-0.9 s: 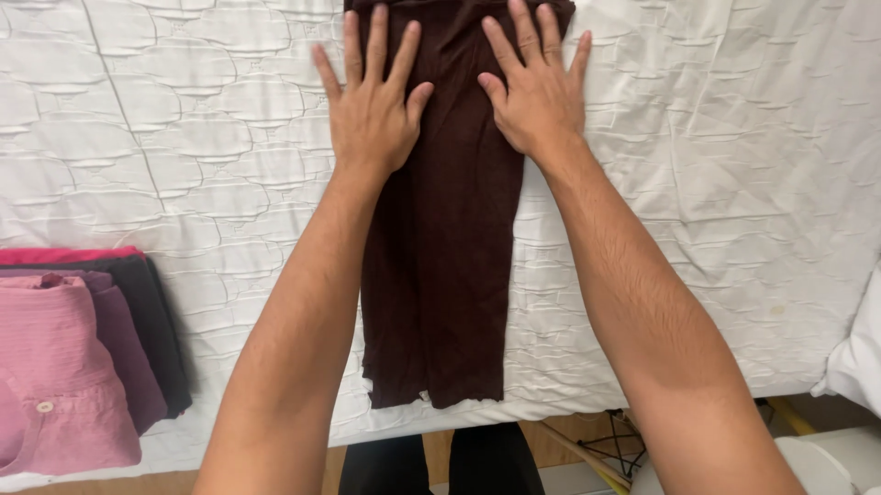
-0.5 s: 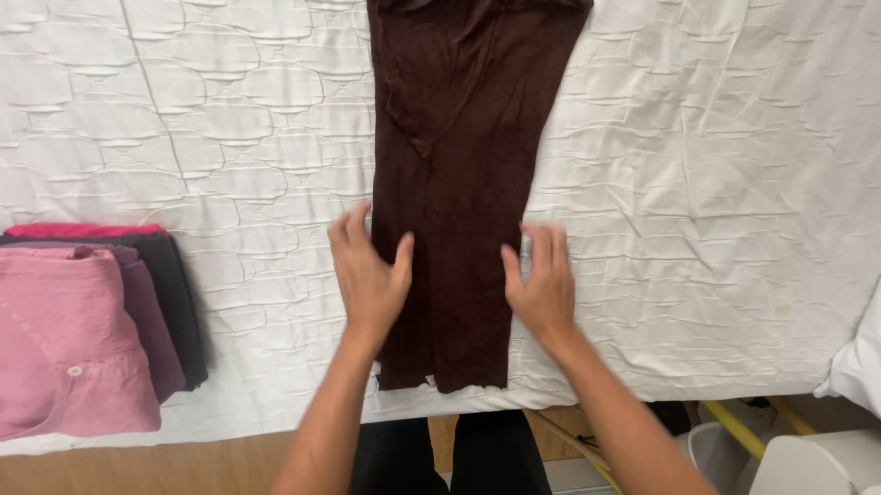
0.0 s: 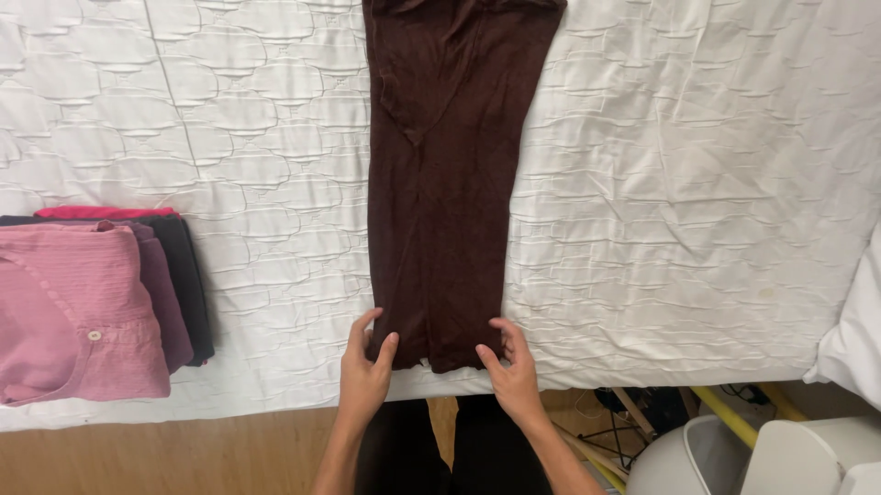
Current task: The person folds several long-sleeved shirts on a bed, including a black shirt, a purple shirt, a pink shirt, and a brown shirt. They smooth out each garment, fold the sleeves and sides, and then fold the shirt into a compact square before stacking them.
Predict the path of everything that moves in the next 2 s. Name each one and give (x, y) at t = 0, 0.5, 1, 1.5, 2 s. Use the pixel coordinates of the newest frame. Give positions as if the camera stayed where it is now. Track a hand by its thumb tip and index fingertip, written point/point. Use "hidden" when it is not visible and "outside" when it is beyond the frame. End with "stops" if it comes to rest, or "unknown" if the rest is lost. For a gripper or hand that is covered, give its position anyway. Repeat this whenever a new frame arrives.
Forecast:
brown long-sleeved shirt: (443, 172) (439, 159) (440, 133) (442, 124) (444, 117)
left hand: (393, 333)/(373, 303) (373, 280)/(385, 278) (388, 214)/(381, 207) (413, 190)/(411, 181) (435, 193)/(446, 177)
right hand: (482, 345)/(500, 316) (489, 288)/(481, 285) (491, 197)/(493, 198) (465, 236)/(467, 210) (458, 234)/(440, 205)

